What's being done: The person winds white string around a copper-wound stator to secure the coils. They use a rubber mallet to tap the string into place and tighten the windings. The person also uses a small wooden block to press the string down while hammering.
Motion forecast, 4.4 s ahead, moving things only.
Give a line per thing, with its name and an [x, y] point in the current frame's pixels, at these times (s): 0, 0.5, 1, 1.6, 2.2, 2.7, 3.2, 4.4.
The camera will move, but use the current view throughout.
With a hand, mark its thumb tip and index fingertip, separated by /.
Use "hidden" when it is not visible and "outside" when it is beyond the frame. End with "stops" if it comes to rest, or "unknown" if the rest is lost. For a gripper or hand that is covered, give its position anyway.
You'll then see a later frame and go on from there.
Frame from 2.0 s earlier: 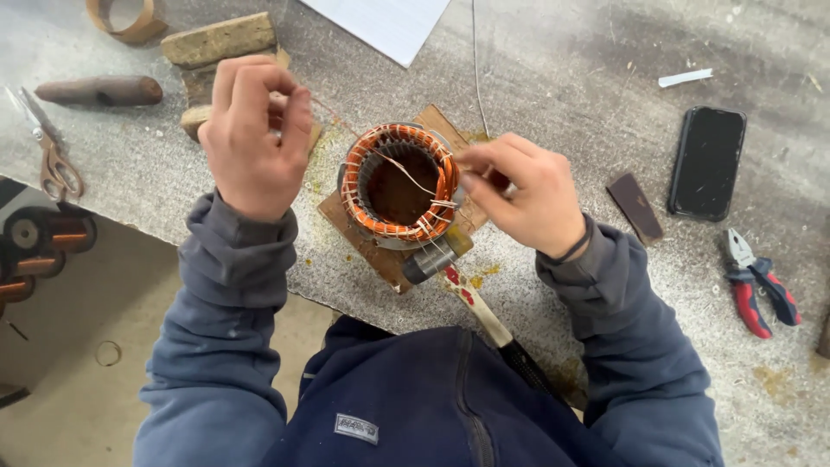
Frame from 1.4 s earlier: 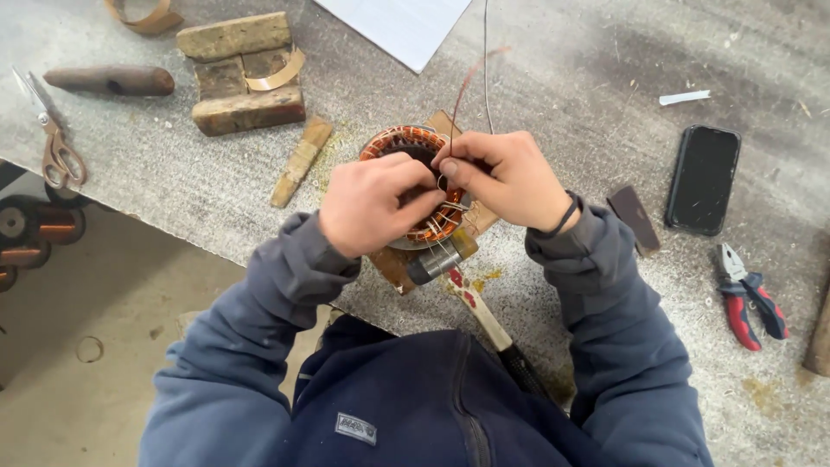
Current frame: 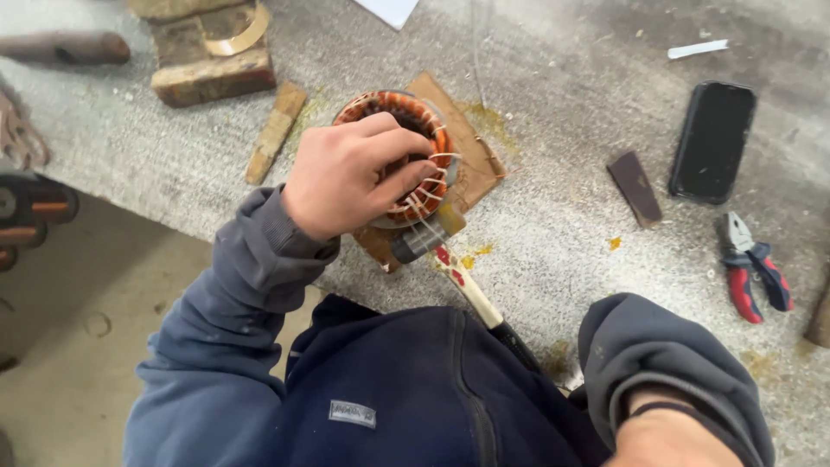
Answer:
copper-wound stator: [396, 156] [396, 166] [393, 154] [415, 158] [408, 152] [410, 145] [415, 148] [412, 139]
rubber mallet with white and black handle: [475, 296] [475, 296] [475, 296] [481, 285] [492, 276] [496, 291] [480, 299] [587, 298]
white binding string: [425, 214] [426, 226] [418, 218] [451, 225] [452, 224] [456, 224] [463, 223] [443, 218]
left hand: [430, 165]/[425, 148] [418, 190]/[413, 185] [423, 184]/[411, 180] [412, 234]/[435, 228] [422, 237]/[435, 236] [428, 243]/[438, 242] [407, 246]/[428, 248] [426, 218]/[435, 209]

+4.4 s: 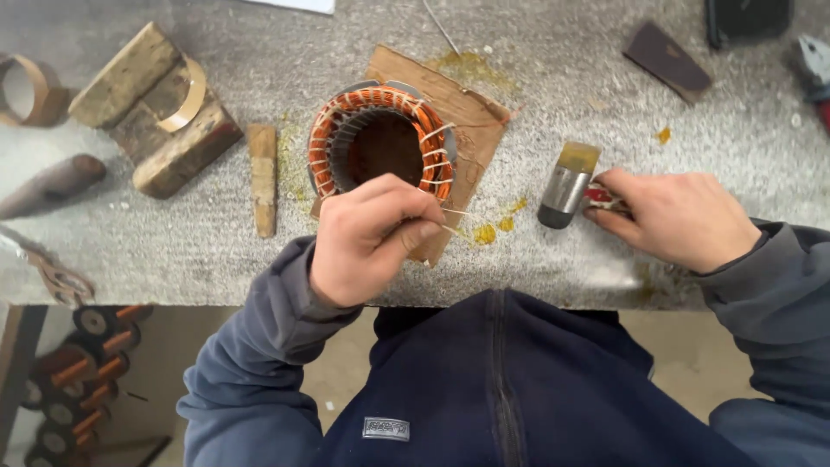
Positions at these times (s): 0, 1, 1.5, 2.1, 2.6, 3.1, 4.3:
copper-wound stator: [381, 153] [359, 173] [385, 160] [377, 151] [366, 149] stops
rubber mallet with white and black handle: [642, 208] [656, 158] stops
white binding string: [449, 221] [408, 186] [425, 220] [443, 214] [472, 241] [412, 193] [402, 203]
left hand: [432, 227]/[436, 216] [420, 209]/[408, 191] [437, 201]/[406, 210] [434, 208]/[409, 197] [419, 207]/[405, 198] [398, 211]/[398, 197] [390, 221]/[392, 204]
right hand: [597, 216]/[603, 184] [431, 205]/[459, 213] [466, 197]/[486, 227] [493, 282]/[517, 276] [509, 208]/[508, 193] [420, 204]/[419, 187] [415, 210]/[408, 200]

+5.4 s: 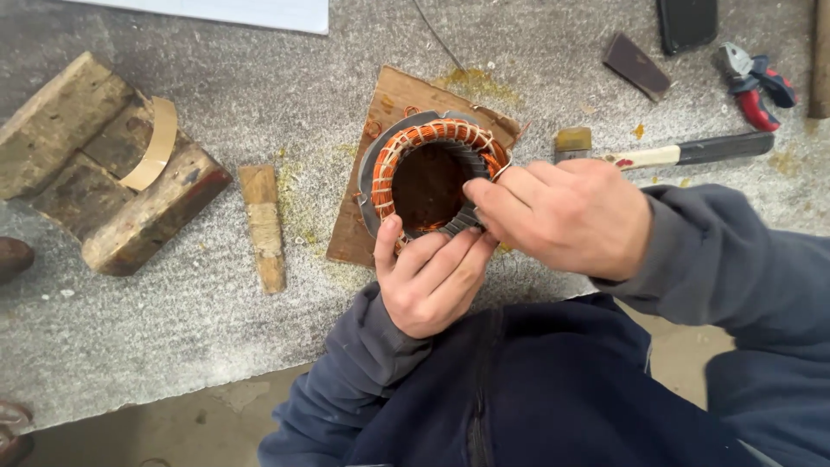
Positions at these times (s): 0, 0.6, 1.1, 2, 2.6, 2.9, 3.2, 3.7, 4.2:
copper-wound stator: [434, 182] [426, 180] [430, 185] [434, 180] [451, 181] [421, 153] [419, 151] [435, 153] [442, 145]
white binding string: [497, 176] [467, 212] [509, 211] [534, 192] [537, 232] [520, 220] [524, 233] [526, 227] [531, 221]
left hand: [477, 246]/[484, 234] [474, 246]/[485, 233] [471, 254]/[486, 234] [493, 226]/[485, 239] [506, 217]/[473, 201] [490, 197]/[441, 200] [487, 186]/[430, 194] [484, 200]/[428, 190] [480, 195]/[422, 194]
right hand: [494, 222]/[489, 196] [461, 221]/[468, 183] [522, 202]/[517, 220] [555, 189]/[531, 221] [582, 205]/[566, 222] [553, 202]/[550, 223] [561, 222]/[555, 235] [581, 224]/[569, 232] [585, 215]/[570, 227]

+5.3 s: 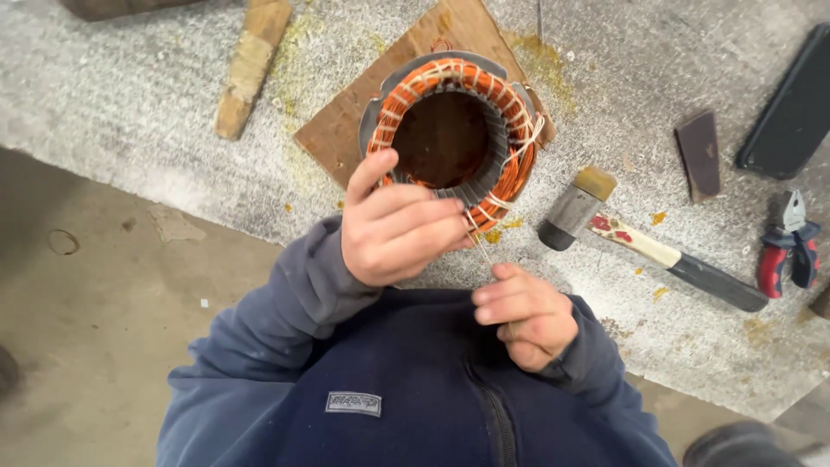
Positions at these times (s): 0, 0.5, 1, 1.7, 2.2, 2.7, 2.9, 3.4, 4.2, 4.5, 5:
copper-wound stator: [450, 143] [455, 149] [456, 148] [460, 147] [467, 156] [486, 128] [482, 129] [495, 166] [439, 123] [453, 163] [485, 249]
white binding string: [482, 250] [483, 265] [474, 228] [493, 228] [502, 298] [536, 294] [536, 290] [536, 279] [506, 223] [526, 238] [555, 258]
left hand: [467, 239]/[457, 227] [451, 237]/[463, 236] [458, 237]/[470, 228] [451, 232]/[468, 230] [453, 237]/[472, 235] [480, 246]/[479, 232] [488, 218]/[470, 227] [501, 208]/[492, 181] [468, 146]/[446, 125] [507, 250]/[505, 216] [504, 282]/[491, 257]
right hand: [519, 342]/[511, 337] [509, 268]/[532, 256] [483, 254]/[496, 241] [492, 263]/[527, 240] [526, 367]/[511, 351] [558, 232]/[517, 261] [547, 268]/[521, 294] [608, 287]/[570, 298] [648, 220]/[601, 237] [674, 299]/[620, 281] [657, 287]/[674, 266]

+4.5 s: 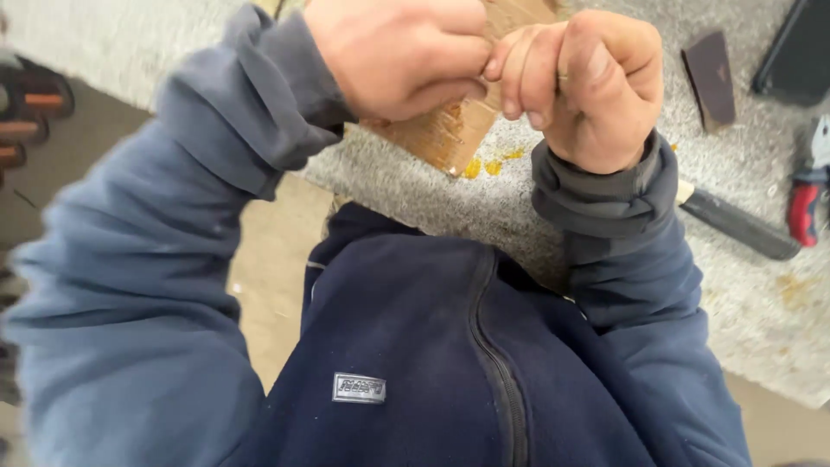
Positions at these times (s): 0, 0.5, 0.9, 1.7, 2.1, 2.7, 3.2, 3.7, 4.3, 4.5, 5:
copper-wound stator: [433, 45] [444, 79] [455, 65] [495, 87] [483, 94] [478, 99] [484, 98] [483, 95] [482, 96] [484, 95] [489, 93]
rubber mallet with white and black handle: [694, 198] [694, 198] [663, 182] [608, 194] [599, 183] [586, 153] [612, 120] [615, 110] [602, 175] [587, 180] [602, 96]
white binding string: [488, 73] [522, 99] [494, 49] [495, 53] [470, 85] [473, 115] [483, 116] [477, 110] [460, 105] stops
left hand: [475, 98]/[470, 62] [466, 115]/[453, 92] [468, 58]/[446, 66] [491, 105]/[483, 99] [460, 129]/[455, 118] [458, 141]/[446, 126] [463, 138]/[442, 125] [461, 136]/[442, 122] [460, 134]/[433, 122] [463, 131]/[434, 120] [466, 130]/[436, 119]
right hand: [613, 52]/[589, 108] [684, 208]/[700, 179] [637, 187]/[657, 168] [606, 201]/[615, 146] [596, 200]/[594, 142] [581, 183]/[566, 111] [601, 139]/[590, 81] [609, 132]/[584, 78] [613, 192]/[587, 157] [584, 195]/[560, 146] [592, 116]/[563, 56]

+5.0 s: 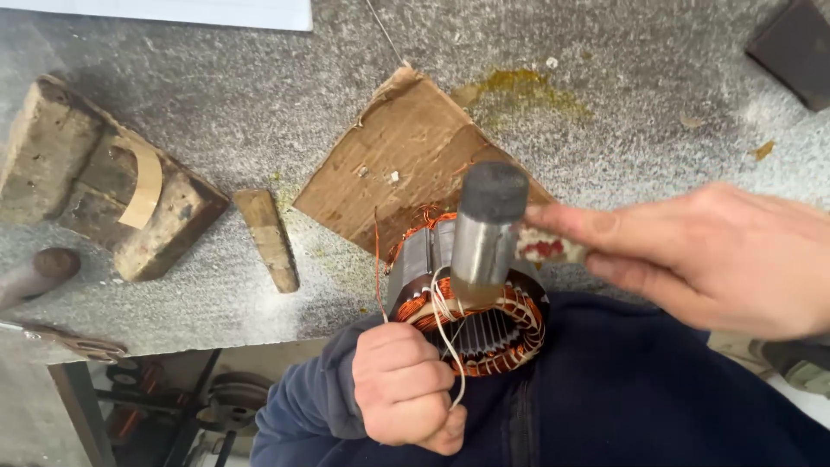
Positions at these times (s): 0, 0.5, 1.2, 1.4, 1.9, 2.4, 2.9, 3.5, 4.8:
copper-wound stator: [467, 298] [467, 295] [467, 292] [464, 290] [460, 291] [463, 299] [427, 317] [416, 346] [430, 346]
rubber mallet with white and black handle: [590, 253] [577, 241] [595, 198] [594, 229] [626, 253] [649, 281] [633, 337] [569, 345] [544, 400]
white binding string: [447, 340] [438, 339] [439, 341] [438, 339] [427, 345] [426, 350] [395, 301] [348, 303] [349, 326]
left hand: [460, 393]/[429, 392] [463, 398]/[427, 392] [459, 401]/[424, 393] [459, 400]/[422, 396] [455, 402]/[419, 398] [448, 408]/[411, 403] [426, 372]/[420, 373] [372, 373]/[396, 351] [395, 391]/[402, 361]
right hand: [587, 275]/[528, 209] [591, 258]/[535, 198] [598, 219]/[542, 160] [597, 254]/[550, 196] [639, 274]/[585, 214] [638, 303]/[626, 238] [611, 365]/[599, 301] [567, 380]/[552, 307] [550, 440]/[549, 374]

